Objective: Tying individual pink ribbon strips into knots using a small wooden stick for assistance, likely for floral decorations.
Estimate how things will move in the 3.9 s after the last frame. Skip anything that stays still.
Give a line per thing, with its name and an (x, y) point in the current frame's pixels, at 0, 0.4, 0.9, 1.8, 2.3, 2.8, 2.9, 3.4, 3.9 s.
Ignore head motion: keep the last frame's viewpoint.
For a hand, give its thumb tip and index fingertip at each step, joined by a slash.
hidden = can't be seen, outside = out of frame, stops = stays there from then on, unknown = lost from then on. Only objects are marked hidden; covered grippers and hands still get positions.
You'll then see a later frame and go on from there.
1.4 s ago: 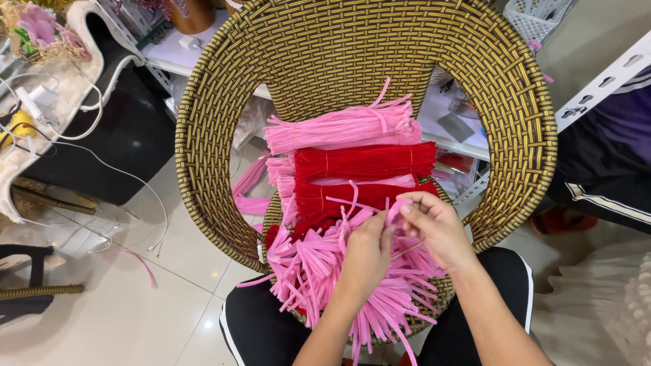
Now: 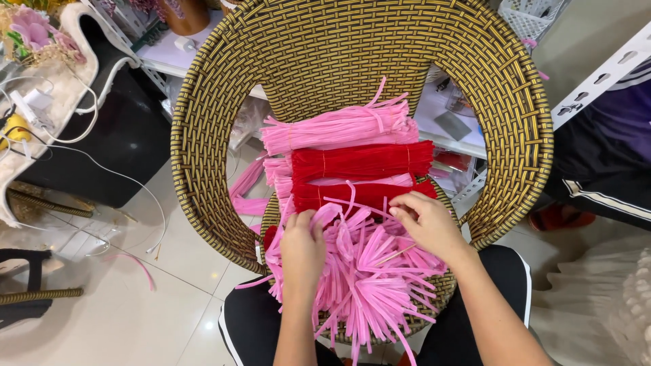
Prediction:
thin wooden stick: (398, 254) (398, 254) (400, 259) (443, 182) (405, 222) (397, 213) (399, 212) hidden hidden
pink ribbon strip: hidden hidden (357, 227) (373, 209) (384, 210) (402, 224) (402, 223) (398, 241) (402, 237)
left hand: (321, 225)/(316, 215) (313, 226)/(310, 218) (334, 245)/(357, 232) (367, 220)/(363, 213) (379, 216)/(380, 201) (396, 232)/(389, 226) (389, 229)/(386, 224) (390, 227)/(393, 226) (396, 227)/(397, 227)
right hand: (398, 209)/(392, 203) (398, 247)/(405, 249) (409, 258)/(410, 260) (452, 196)/(451, 191) (418, 228)/(413, 221) (414, 224)/(408, 214) (416, 223)/(409, 214) (401, 248)/(402, 258) (412, 237)/(406, 247)

